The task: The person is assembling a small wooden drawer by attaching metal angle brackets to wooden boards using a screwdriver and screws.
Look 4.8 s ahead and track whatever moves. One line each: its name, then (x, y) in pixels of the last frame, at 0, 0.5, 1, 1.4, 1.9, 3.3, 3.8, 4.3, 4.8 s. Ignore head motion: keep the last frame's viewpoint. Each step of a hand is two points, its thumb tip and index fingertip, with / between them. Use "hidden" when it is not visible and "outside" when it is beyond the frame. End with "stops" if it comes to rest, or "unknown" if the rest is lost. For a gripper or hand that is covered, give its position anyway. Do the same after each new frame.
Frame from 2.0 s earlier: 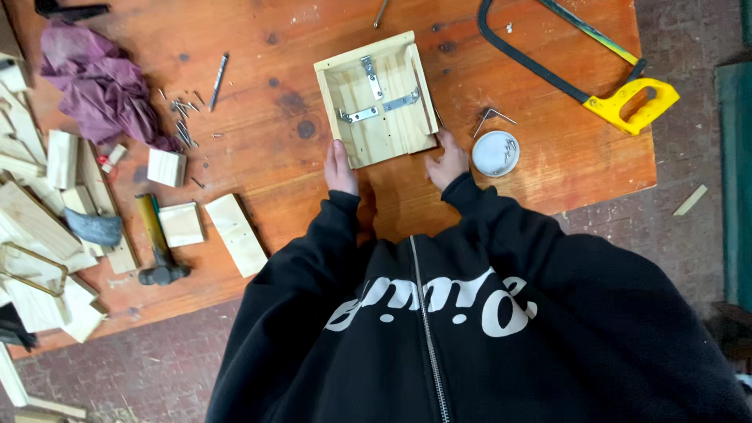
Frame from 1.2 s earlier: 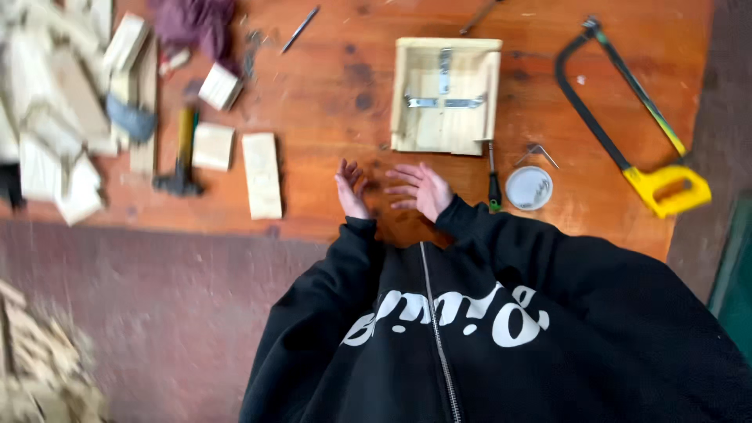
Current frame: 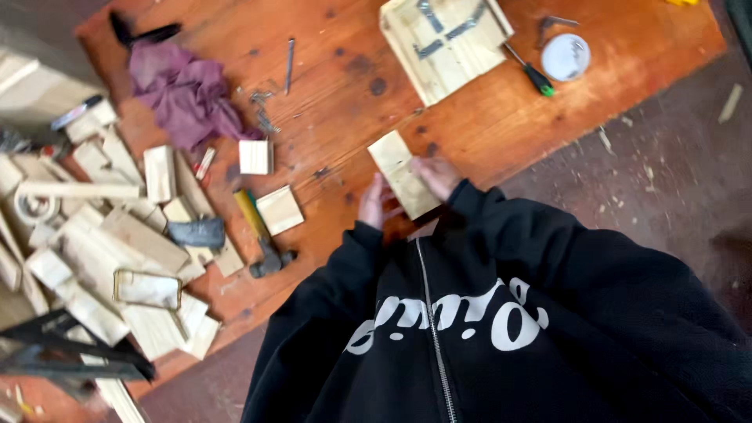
rectangular pale wooden board: (403, 175) (492, 129) (521, 96) (539, 80) stops
metal angle bracket: (552, 21) (552, 21) (552, 21) (552, 21) (552, 21) (521, 106) (512, 103) (514, 102) (518, 102)
left hand: (380, 169)/(389, 177) (455, 128)/(463, 136) (474, 115)/(478, 122) (492, 114)/(472, 112) (552, 64)/(540, 62) (497, 117)/(494, 124) (497, 123)/(488, 123) (499, 117)/(493, 121) (502, 118)/(495, 121)
right hand: (412, 160)/(409, 166) (501, 115)/(493, 128) (522, 88)/(506, 100) (521, 98)/(520, 104) (579, 53)/(579, 48) (533, 106)/(529, 97) (524, 99)/(516, 91) stops

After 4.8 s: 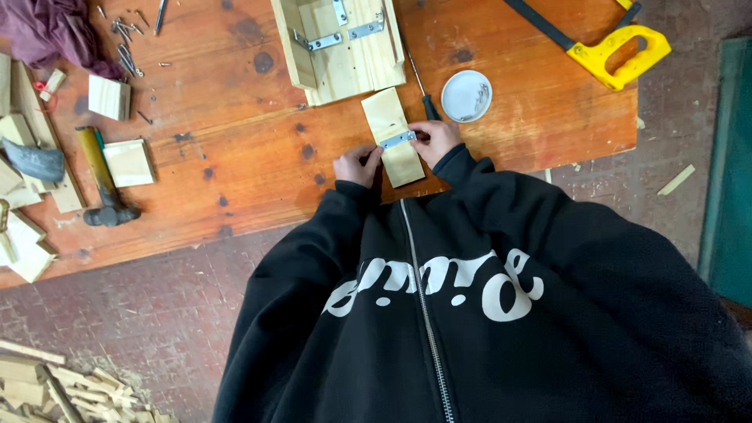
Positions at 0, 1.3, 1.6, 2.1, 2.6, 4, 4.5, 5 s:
right hand: (413, 138)/(408, 126) (412, 137)/(409, 125) (410, 139)/(409, 127) (413, 142)/(410, 130) (431, 133)/(423, 124) (410, 133)/(409, 129) (409, 141)/(396, 123) (408, 142)/(398, 134)

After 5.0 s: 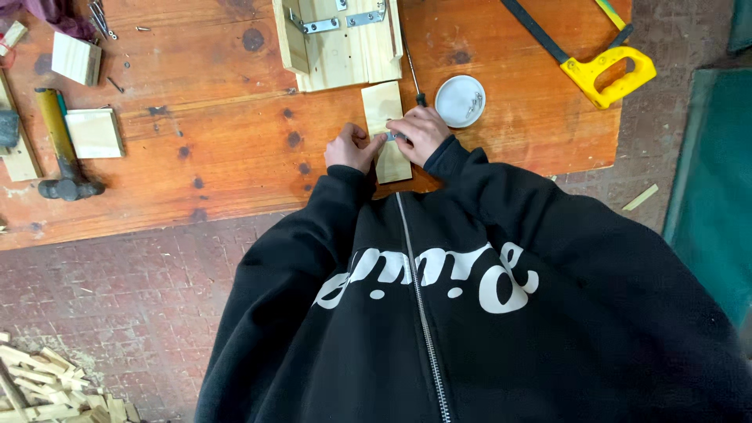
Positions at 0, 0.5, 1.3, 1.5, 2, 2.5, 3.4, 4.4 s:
screwdriver with black and green handle: (419, 94) (419, 94) (419, 94) (419, 94) (419, 94) (419, 94) (437, 93) (426, 125)
left hand: (385, 137)/(362, 140) (386, 137)/(362, 140) (386, 137)/(363, 141) (385, 136)/(363, 142) (386, 137)/(364, 141) (385, 138)/(363, 142) (394, 140)/(389, 130) (397, 134)/(392, 131)
right hand: (399, 138)/(390, 128) (396, 135)/(391, 121) (394, 135)/(386, 124) (399, 139)/(385, 125) (399, 135)/(385, 122) (395, 135)/(390, 123) (447, 131)/(453, 105) (431, 127)/(439, 106)

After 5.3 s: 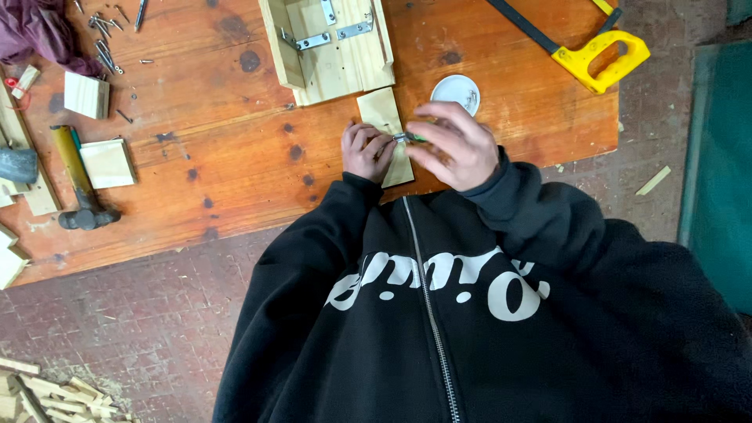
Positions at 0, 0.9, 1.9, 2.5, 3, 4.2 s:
left hand: (395, 139)/(391, 138) (395, 141)/(390, 140) (396, 142)/(392, 140) (396, 140)/(391, 139) (384, 147)/(383, 131) (396, 154)/(383, 136)
right hand: (409, 143)/(410, 126) (421, 158)/(406, 151) (406, 157)/(424, 144) (411, 140)/(425, 130) (414, 148)/(424, 131) (415, 146)/(414, 131)

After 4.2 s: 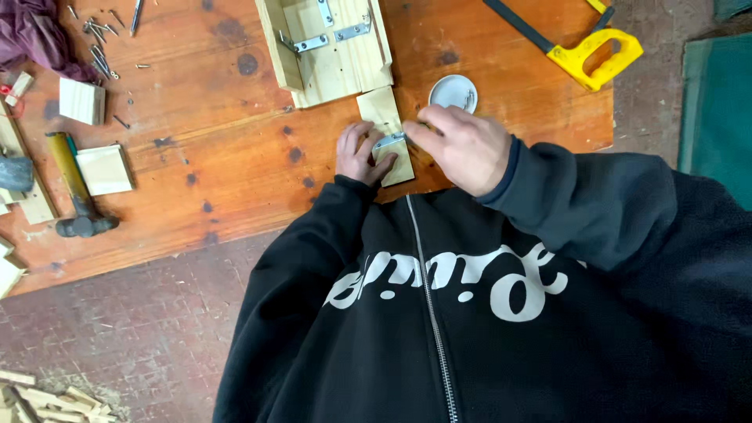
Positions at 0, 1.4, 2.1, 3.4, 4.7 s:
metal angle bracket: (390, 139) (390, 139) (389, 138) (407, 136) (407, 136)
screwdriver with black and green handle: (408, 132) (410, 124) (421, 133) (457, 114) (426, 114)
left hand: (395, 153)/(382, 135) (396, 151)/(381, 135) (395, 150)/(381, 134) (411, 149)/(399, 131) (384, 144)/(374, 130)
right hand: (417, 144)/(416, 128) (426, 147)/(428, 143) (419, 151)/(417, 138) (431, 143)/(438, 136) (459, 97)/(457, 93)

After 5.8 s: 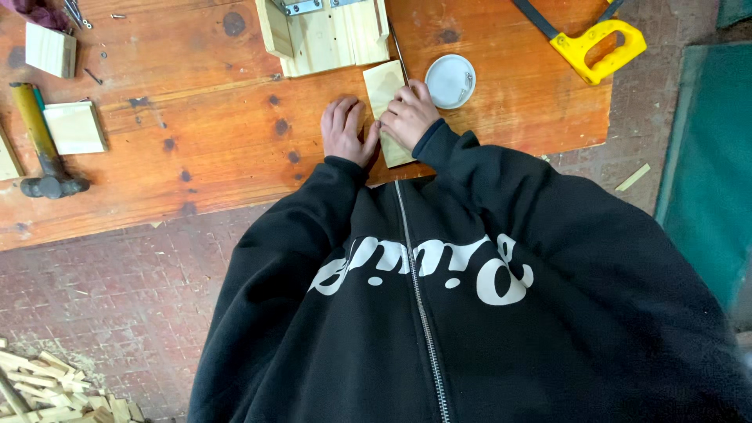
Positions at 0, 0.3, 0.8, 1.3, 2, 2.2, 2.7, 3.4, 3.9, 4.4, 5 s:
screwdriver with black and green handle: (405, 75) (405, 75) (405, 75) (405, 75) (405, 75) (422, 101) (514, 60) (413, 99) (406, 113) (414, 118) hidden
left hand: (379, 120)/(363, 104) (378, 120)/(364, 104) (378, 120)/(363, 105) (376, 119)/(363, 104) (384, 130)/(379, 120) stops
right hand: (379, 127)/(388, 118) (377, 121)/(387, 118) (378, 120)/(386, 117) (377, 117)/(384, 115) (420, 122)/(427, 115) (416, 132)/(423, 117) (521, 77)/(549, 44) (421, 109)/(413, 85) (412, 121)/(401, 111) (411, 119)/(411, 109) (406, 132)/(411, 103)

